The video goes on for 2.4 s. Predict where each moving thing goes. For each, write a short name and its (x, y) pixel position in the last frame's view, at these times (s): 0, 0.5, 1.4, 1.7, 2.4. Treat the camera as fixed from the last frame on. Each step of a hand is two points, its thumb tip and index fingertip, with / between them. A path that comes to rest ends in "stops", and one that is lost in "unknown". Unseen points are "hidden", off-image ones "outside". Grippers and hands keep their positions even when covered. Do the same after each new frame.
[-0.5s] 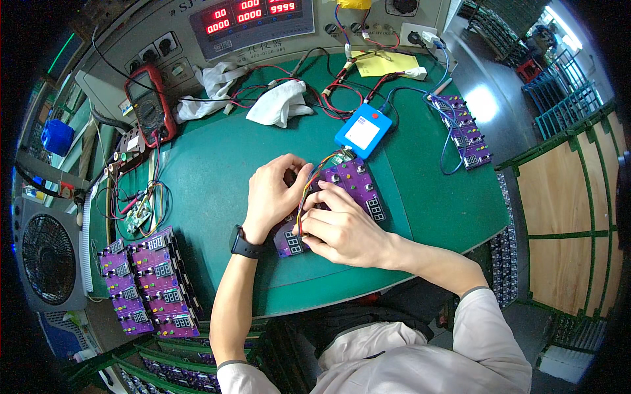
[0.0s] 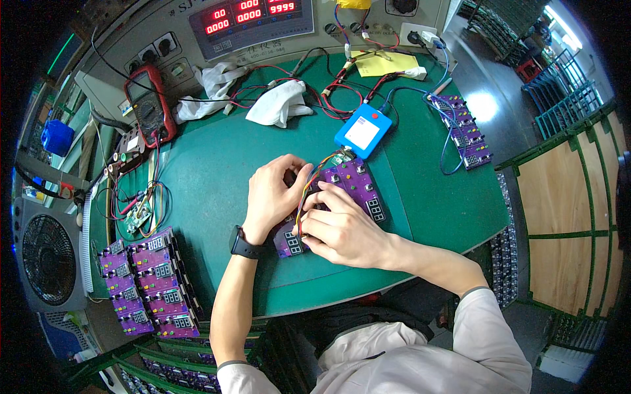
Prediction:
purple circuit board panel with digit displays: (328, 207) (328, 207) (328, 207) (328, 207) (308, 217)
multicolored programmer cable with connector: (307, 189) (307, 189) (307, 188) (307, 183) (386, 106)
left hand: (310, 168)/(301, 171) (310, 168)/(301, 171) (311, 168)/(301, 171) (310, 167)/(301, 170) (326, 243)/(310, 174)

